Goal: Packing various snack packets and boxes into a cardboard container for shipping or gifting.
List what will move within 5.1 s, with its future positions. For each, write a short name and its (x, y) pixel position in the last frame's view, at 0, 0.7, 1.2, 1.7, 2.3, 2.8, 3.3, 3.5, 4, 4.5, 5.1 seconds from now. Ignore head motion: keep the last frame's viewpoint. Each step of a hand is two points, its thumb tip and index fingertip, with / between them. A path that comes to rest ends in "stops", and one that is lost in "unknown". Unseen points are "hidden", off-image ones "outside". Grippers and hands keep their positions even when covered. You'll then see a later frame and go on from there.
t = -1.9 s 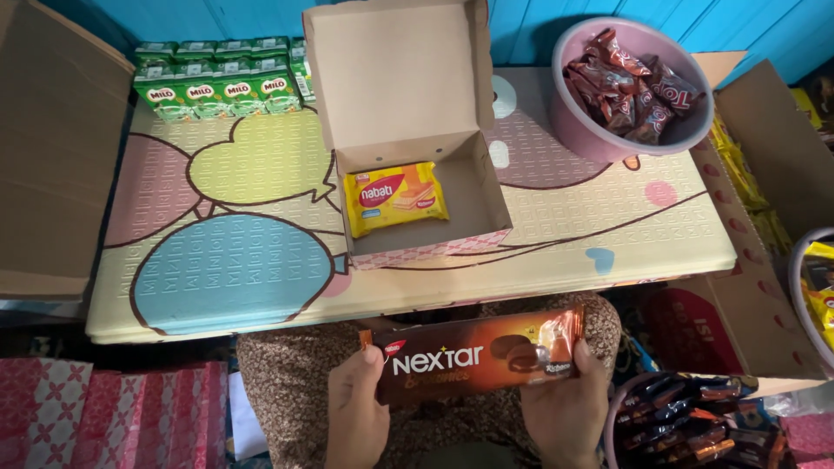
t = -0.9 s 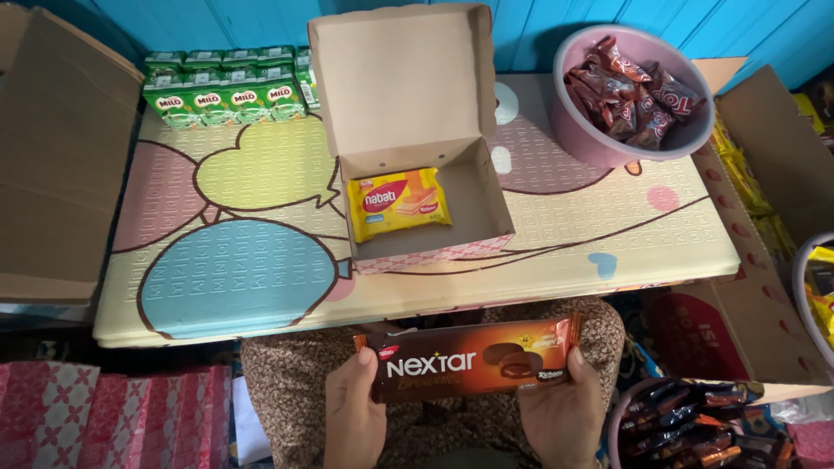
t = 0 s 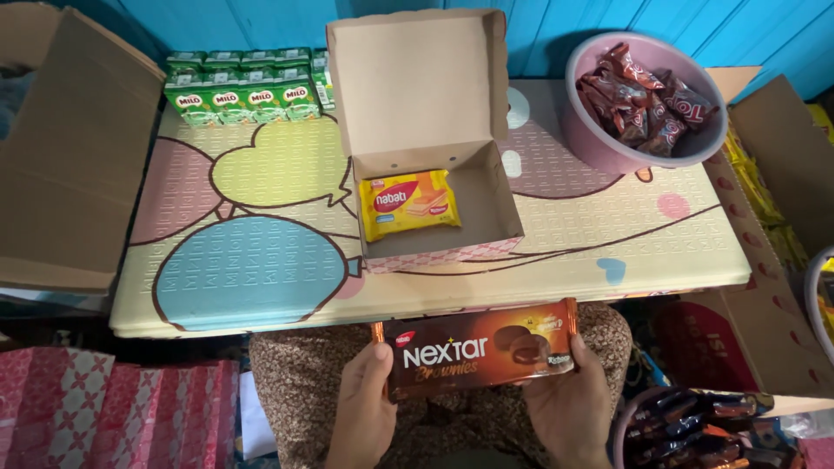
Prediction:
brown Nextar brownies packet: (477, 348) (477, 349) (477, 351) (500, 348) (493, 365) (493, 360) (492, 360) (489, 361) (491, 362) (496, 365) (496, 366)
left hand: (385, 348)/(418, 342) (382, 346)/(420, 349) (376, 345)/(416, 356) (431, 387)/(433, 344) (446, 424)/(444, 351) (443, 393)/(442, 350) (445, 382)/(447, 360) (441, 374)/(445, 361) (442, 369)/(440, 367) stops
right hand: (576, 340)/(536, 322) (577, 343)/(539, 319) (577, 347)/(548, 330) (582, 358)/(549, 327) (571, 381)/(566, 301) (559, 390)/(566, 313) (554, 384)/(561, 336) (552, 378)/(556, 340) (550, 368)/(556, 346) (559, 360)/(562, 352) (562, 351)/(562, 349)

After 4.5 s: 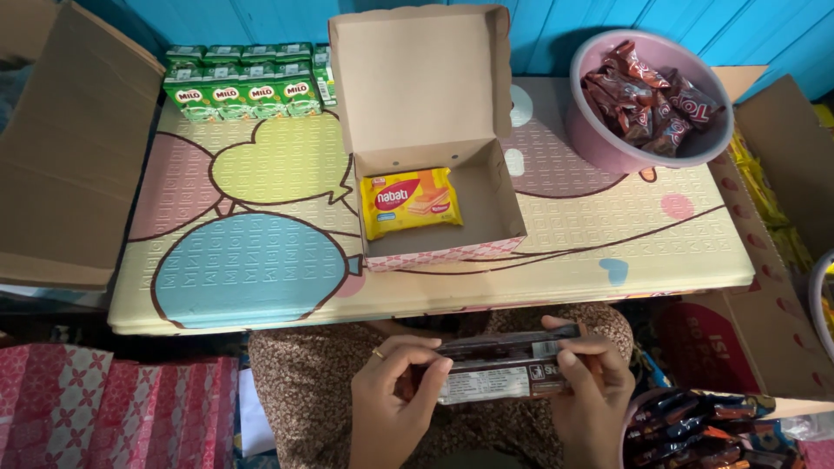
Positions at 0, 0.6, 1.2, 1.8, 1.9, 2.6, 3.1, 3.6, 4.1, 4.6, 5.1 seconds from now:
left hand: (447, 367)/(438, 369) (449, 369)/(441, 367) (448, 377)/(443, 368) (448, 378)/(443, 369) (449, 382)/(444, 371) (440, 380)/(448, 377) (445, 394)/(445, 367) (432, 374)/(423, 319) (428, 368)/(416, 315) (432, 377)/(419, 321) (431, 379)/(429, 322)
right hand: (562, 361)/(565, 353) (565, 352)/(564, 350) (566, 353)/(570, 351) (564, 353)/(566, 348) (562, 353)/(567, 349) (562, 342)/(566, 346) (563, 372)/(571, 343) (559, 375)/(579, 311) (567, 369)/(572, 323) (567, 352)/(556, 313) (580, 334)/(557, 312)

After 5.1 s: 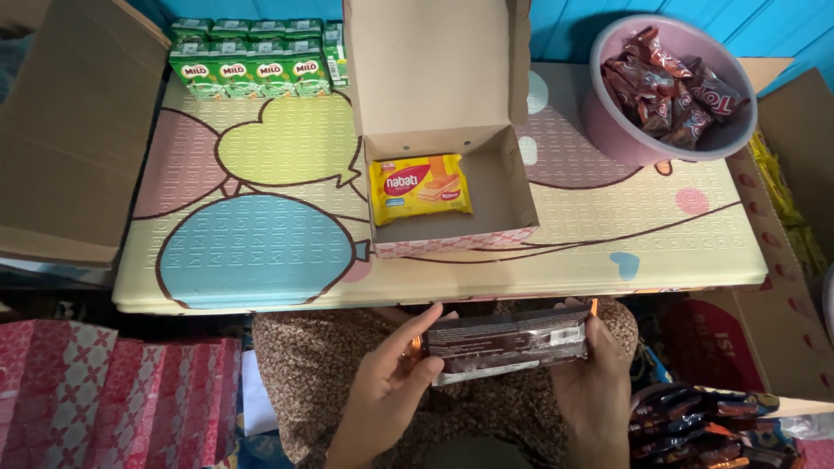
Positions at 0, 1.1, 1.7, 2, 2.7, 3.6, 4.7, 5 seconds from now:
brown Nextar brownies packet: (503, 343) (507, 334) (499, 344) (502, 343) (514, 328) (506, 326) (508, 344) (507, 338)
left hand: (441, 367)/(440, 309) (428, 345)/(431, 343) (409, 332)/(419, 352) (409, 333)/(424, 355) (443, 338)/(439, 312) (439, 341)/(439, 323) (446, 380)/(449, 375) (423, 381)/(453, 353)
right hand: (593, 325)/(570, 303) (595, 320)/(573, 301) (588, 322)/(559, 305) (590, 321)/(563, 303) (591, 350)/(587, 303) (593, 340)/(580, 314) (611, 369)/(594, 301) (589, 357)/(599, 307)

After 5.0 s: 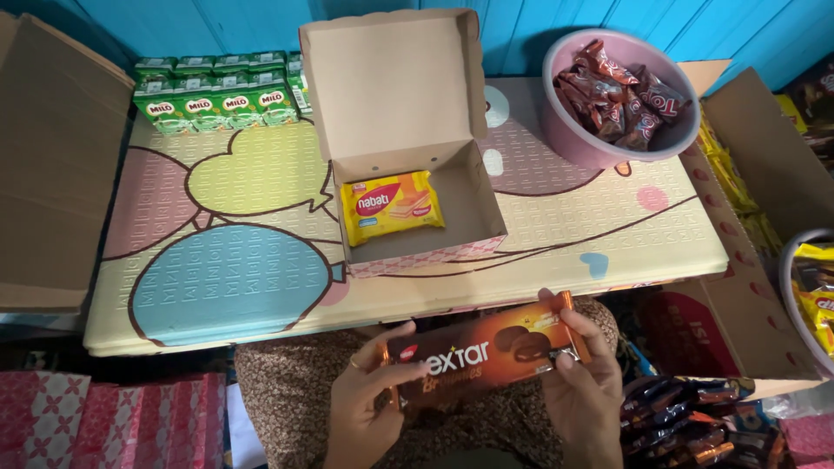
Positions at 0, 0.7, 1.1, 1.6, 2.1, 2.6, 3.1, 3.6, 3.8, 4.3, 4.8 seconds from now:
brown Nextar brownies packet: (480, 352) (471, 337) (472, 339) (474, 339) (468, 338) (455, 341) (468, 336) (480, 332) (482, 330) (472, 340) (461, 347)
left hand: (401, 404)/(428, 372) (488, 375)/(462, 330) (503, 381)/(497, 345) (481, 399)/(496, 383) (457, 363)/(437, 321) (512, 369)/(513, 329) (528, 395)/(542, 362) (448, 347)/(469, 318) (411, 347)/(415, 305) (402, 356)/(377, 297) (405, 344)/(401, 331)
right hand: (560, 363)/(564, 312) (543, 361)/(552, 311) (541, 360)/(551, 310) (545, 357)/(555, 310) (538, 359)/(546, 310) (523, 369)/(531, 318) (531, 370)/(545, 316) (544, 367)/(562, 309) (546, 365)/(564, 308) (536, 372)/(554, 313) (525, 378)/(543, 320)

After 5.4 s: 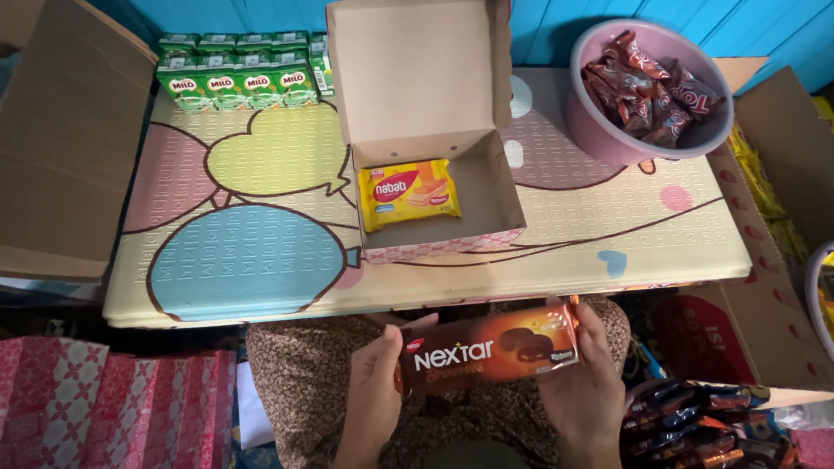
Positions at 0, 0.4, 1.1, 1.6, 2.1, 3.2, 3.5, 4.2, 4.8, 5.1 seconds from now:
brown Nextar brownies packet: (487, 348) (485, 349) (484, 351) (483, 330) (482, 330) (460, 203) (459, 203) (449, 214) stops
left hand: (394, 327)/(436, 317) (386, 330)/(434, 319) (387, 330)/(420, 312) (396, 333)/(419, 341) (393, 332)/(419, 331) (397, 204)/(393, 161) (403, 211)/(407, 187) (393, 214)/(401, 200) (393, 220)/(399, 212) (394, 219)/(400, 214)
right hand: (584, 341)/(577, 303) (577, 333)/(555, 295) (573, 328)/(553, 305) (581, 336)/(545, 312) (569, 323)/(534, 306) (531, 200)/(545, 164) (520, 193)/(518, 159) (505, 204)/(498, 189) (498, 208)/(493, 200) (501, 209)/(498, 204)

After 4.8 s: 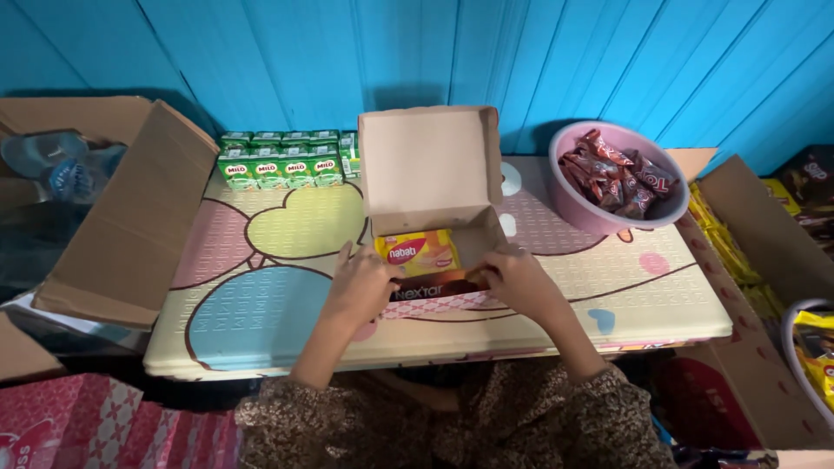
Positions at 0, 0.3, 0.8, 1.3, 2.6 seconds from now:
left hand: (393, 288)/(398, 281) (394, 287)/(399, 283) (404, 283)/(399, 285) (400, 287)/(392, 289) (427, 284)/(423, 272)
right hand: (484, 276)/(479, 270) (488, 278)/(485, 274) (481, 270)/(484, 274) (476, 274)/(485, 284) (442, 289)/(443, 272)

